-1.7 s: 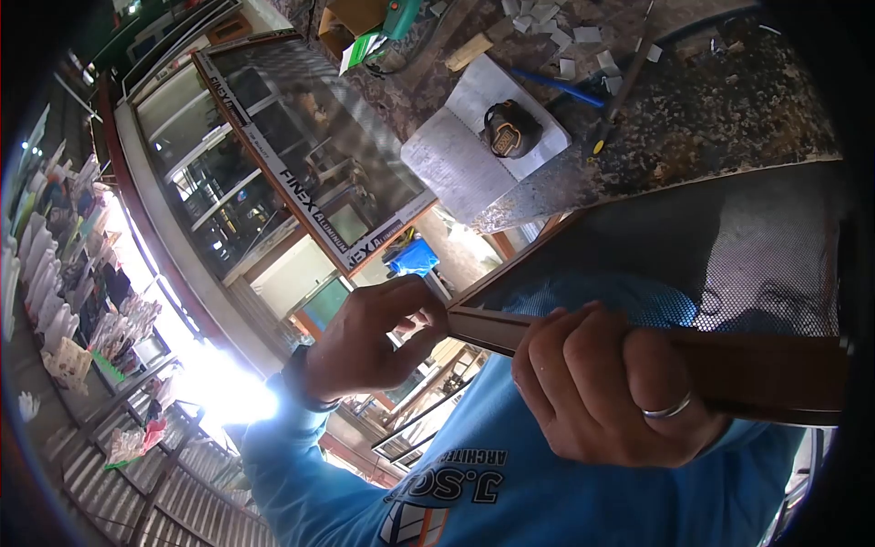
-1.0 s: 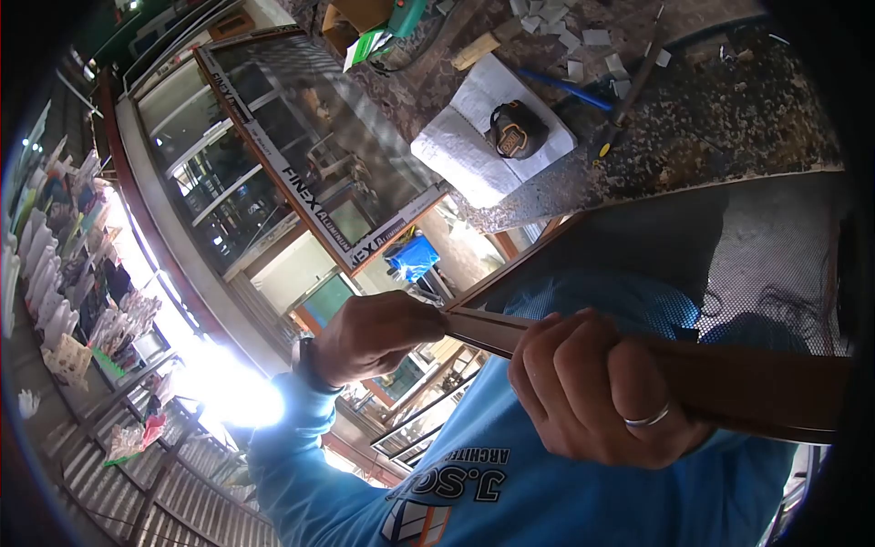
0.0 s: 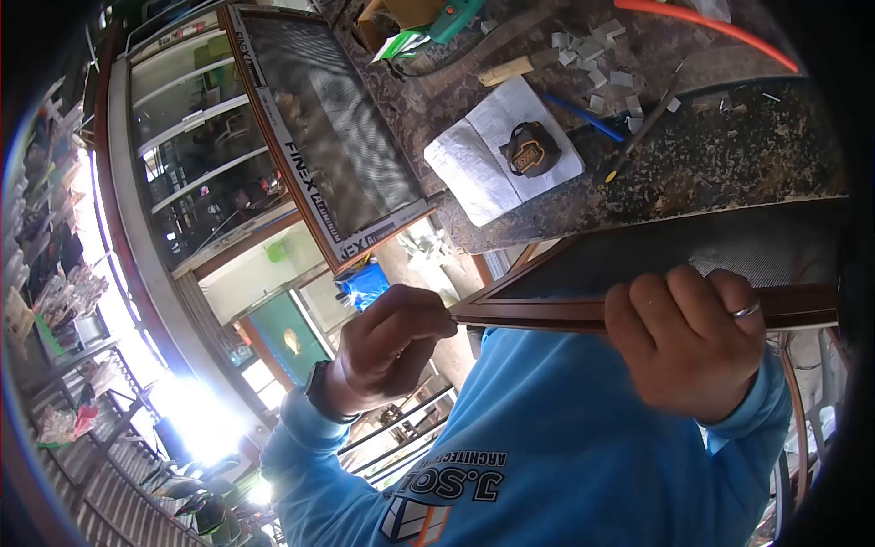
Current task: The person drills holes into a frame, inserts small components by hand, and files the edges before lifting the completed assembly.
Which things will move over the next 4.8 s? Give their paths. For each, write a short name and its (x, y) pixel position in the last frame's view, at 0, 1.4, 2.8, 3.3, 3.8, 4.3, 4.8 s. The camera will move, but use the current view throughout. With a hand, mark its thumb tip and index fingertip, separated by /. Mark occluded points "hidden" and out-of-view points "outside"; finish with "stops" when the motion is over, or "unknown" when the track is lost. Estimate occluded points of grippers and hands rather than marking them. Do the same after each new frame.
brown-framed mesh screen: (663, 260) (698, 238) (699, 243) (703, 242) (707, 242) (706, 240) (795, 296)
left hand: (430, 324)/(447, 325) (477, 330)/(485, 313) (467, 334)/(474, 327) (461, 334)/(478, 330) (460, 326)/(481, 320) (472, 318)/(479, 313) (467, 328)/(473, 317)
right hand: (632, 306)/(644, 312) (638, 282)/(649, 294) (647, 298)/(657, 295) (646, 291)/(656, 302) (641, 285)/(655, 299) (643, 284)/(656, 298) (615, 319)/(632, 319)

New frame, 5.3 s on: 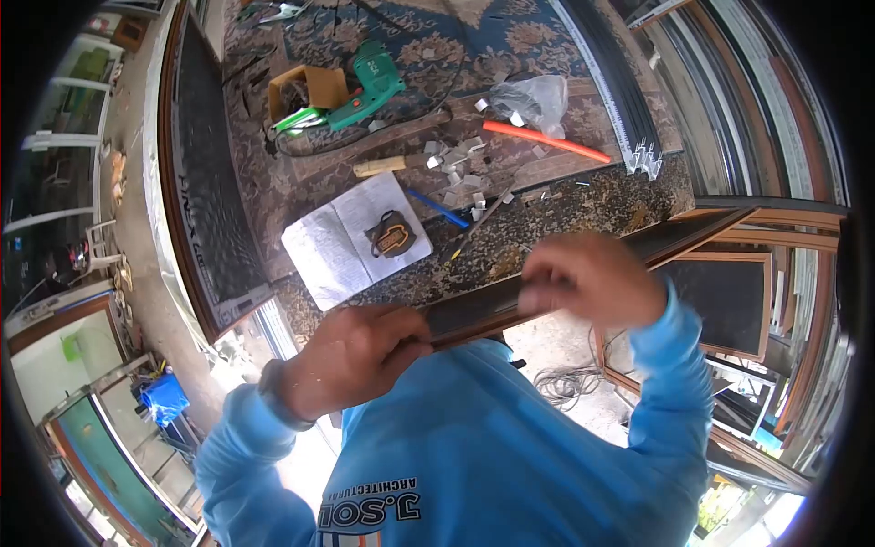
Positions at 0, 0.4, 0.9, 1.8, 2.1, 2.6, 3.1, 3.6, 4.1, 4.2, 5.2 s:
brown-framed mesh screen: (602, 271) (504, 302) (519, 333) (576, 398) stops
metal file with black and yellow handle: (485, 219) (485, 219) (474, 216) (474, 227) (465, 343) (446, 356) (437, 269) (471, 250) (434, 300) stops
left hand: (421, 352)/(418, 342) (423, 367)/(422, 346) (432, 376)/(443, 353) (456, 485)/(265, 538) (464, 434)/(504, 498) (514, 544)/outside outside/(608, 482) unknown
right hand: (525, 306)/(540, 285) (496, 214)/(480, 201) (491, 201)/(479, 195) (459, 342)/(446, 315) (456, 352)/(449, 331) (449, 348)/(444, 332) (435, 351)/(432, 337) (432, 349)/(432, 331) (426, 361)/(418, 348) (420, 354)/(409, 338) (422, 359)/(414, 340)

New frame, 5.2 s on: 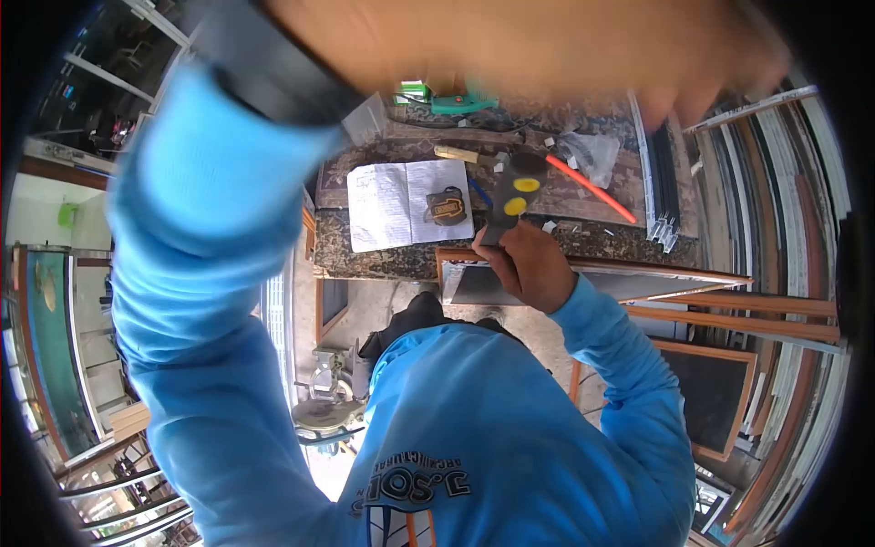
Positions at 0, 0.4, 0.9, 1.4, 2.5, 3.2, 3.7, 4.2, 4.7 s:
brown-framed mesh screen: (599, 282) (599, 282) (592, 274) (581, 339) (614, 450) (601, 297) (556, 266) (559, 254) (564, 257)
left hand: (652, 245)/(601, 220) (525, 153)/(511, 138) (502, 125)/(504, 114) (516, 357)/(538, 343) (571, 343)/(570, 307) (510, 281)/(503, 252) (428, 257)/(415, 252) (451, 249)/(434, 238) (452, 239)/(422, 218)
right hand: (478, 254)/(480, 232) (489, 248)/(491, 218) (636, 243)/(704, 257) (650, 360)/(658, 350) (670, 488)/(680, 477) (677, 288)/(686, 267) (575, 332)/(580, 334) (483, 297)/(510, 295) (486, 306)/(515, 301)

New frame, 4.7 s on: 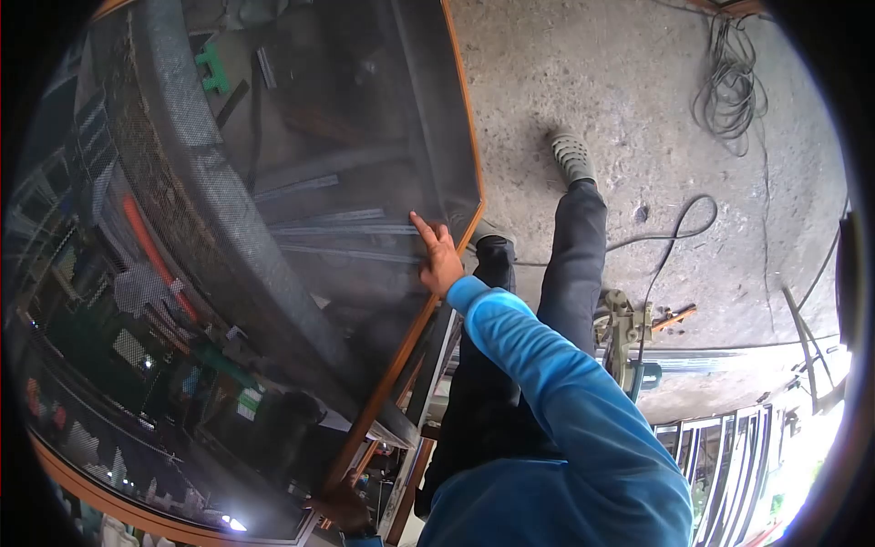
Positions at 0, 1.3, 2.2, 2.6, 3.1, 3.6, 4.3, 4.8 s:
brown-framed mesh screen: (267, 232) (284, 203) (325, 159) (329, 152) (323, 159) (325, 159) (323, 162) (310, 156)
left hand: (296, 500)/(305, 472) (378, 468)/(371, 448) (397, 226)/(419, 205) (397, 234)/(416, 210) (393, 235)/(410, 213) (393, 235)/(413, 214) (393, 232)/(412, 210) (403, 227)/(417, 207)
right hand: (431, 266)/(413, 211) (433, 259)/(424, 217) (414, 253)/(432, 204) (413, 251)/(430, 203) (412, 252)/(426, 205) (413, 252)/(427, 205) (412, 253)/(421, 211) (411, 251)/(417, 208)

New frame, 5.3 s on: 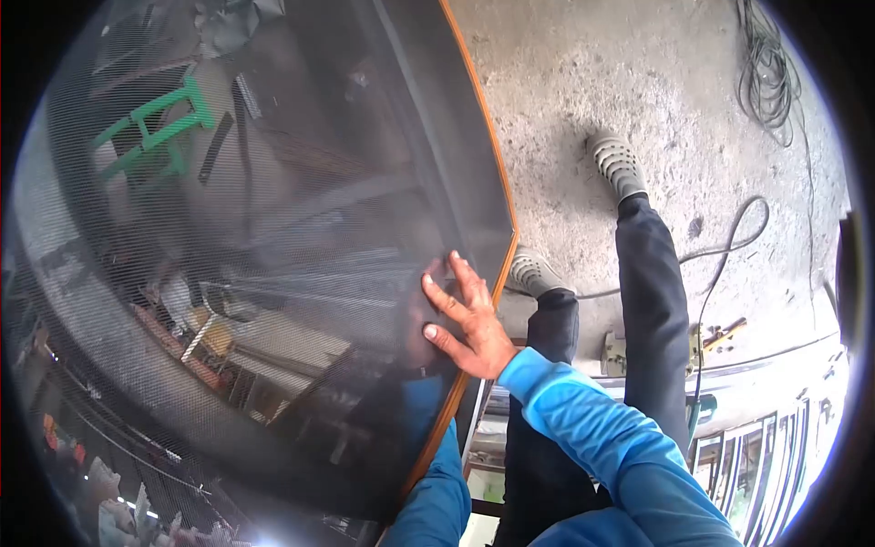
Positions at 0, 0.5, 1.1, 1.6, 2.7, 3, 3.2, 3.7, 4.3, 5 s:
brown-framed mesh screen: (260, 253) (237, 296) outside outside outside outside outside outside outside outside
green electric drill: (217, 438) (217, 438) (217, 438) (217, 438) (217, 438) (217, 438) (203, 435) (190, 488) outside outside
left hand: (420, 302)/(444, 265) (462, 348)/(470, 357) outside (252, 493)/(250, 490) (272, 499)/(264, 496) (259, 490)/(245, 484) (218, 435)/(214, 433) (184, 493)/(184, 479) unknown
right hand: (425, 337)/(428, 277) (480, 354)/(488, 309) unknown

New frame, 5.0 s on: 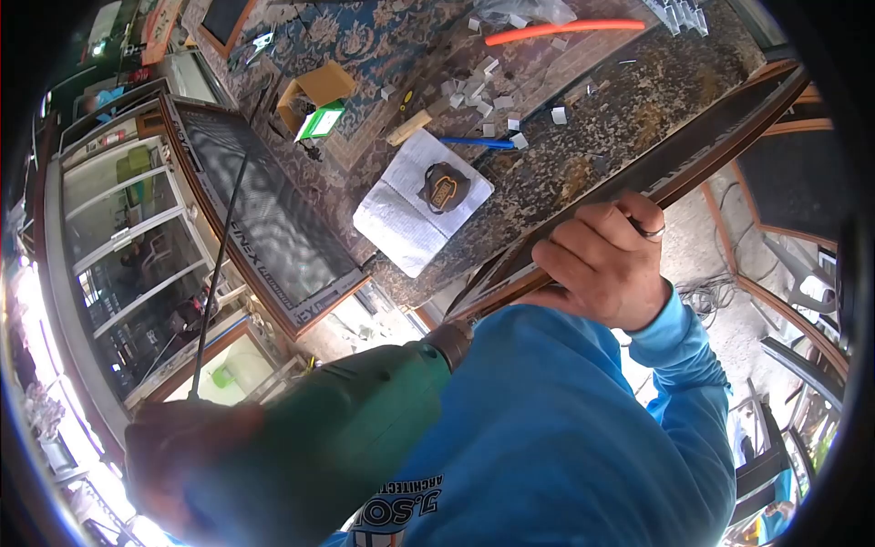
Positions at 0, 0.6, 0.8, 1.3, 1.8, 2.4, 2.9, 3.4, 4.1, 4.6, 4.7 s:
brown-framed mesh screen: (622, 198) (625, 200) (622, 202) (625, 200) (622, 199) (619, 199) (617, 199) (616, 212) (611, 216) (618, 206) (622, 201)
green electric drill: (321, 438) (344, 438) (323, 422) (320, 416) (357, 428) (362, 438) (360, 425) (344, 410) (370, 410) (345, 403) (360, 407)
left hand: (253, 485)/(204, 385) (253, 500)/(199, 381) (254, 501)/(196, 369) (263, 508)/(202, 369) (308, 533)/(245, 404) (305, 545)/(253, 428) (296, 517)/(246, 426) (270, 495)/(230, 407) (297, 503)/(257, 420) (273, 518)/(225, 426) (278, 524)/(231, 435)
right hand: (534, 295)/(545, 253) (531, 292)/(541, 253) (535, 295)/(537, 257) (531, 294)/(534, 256) (538, 289)/(539, 258) (547, 274)/(542, 256) (525, 294)/(540, 259) (547, 280)/(544, 256) (554, 282)/(544, 258) (549, 280)/(544, 255) (546, 279)/(545, 256)

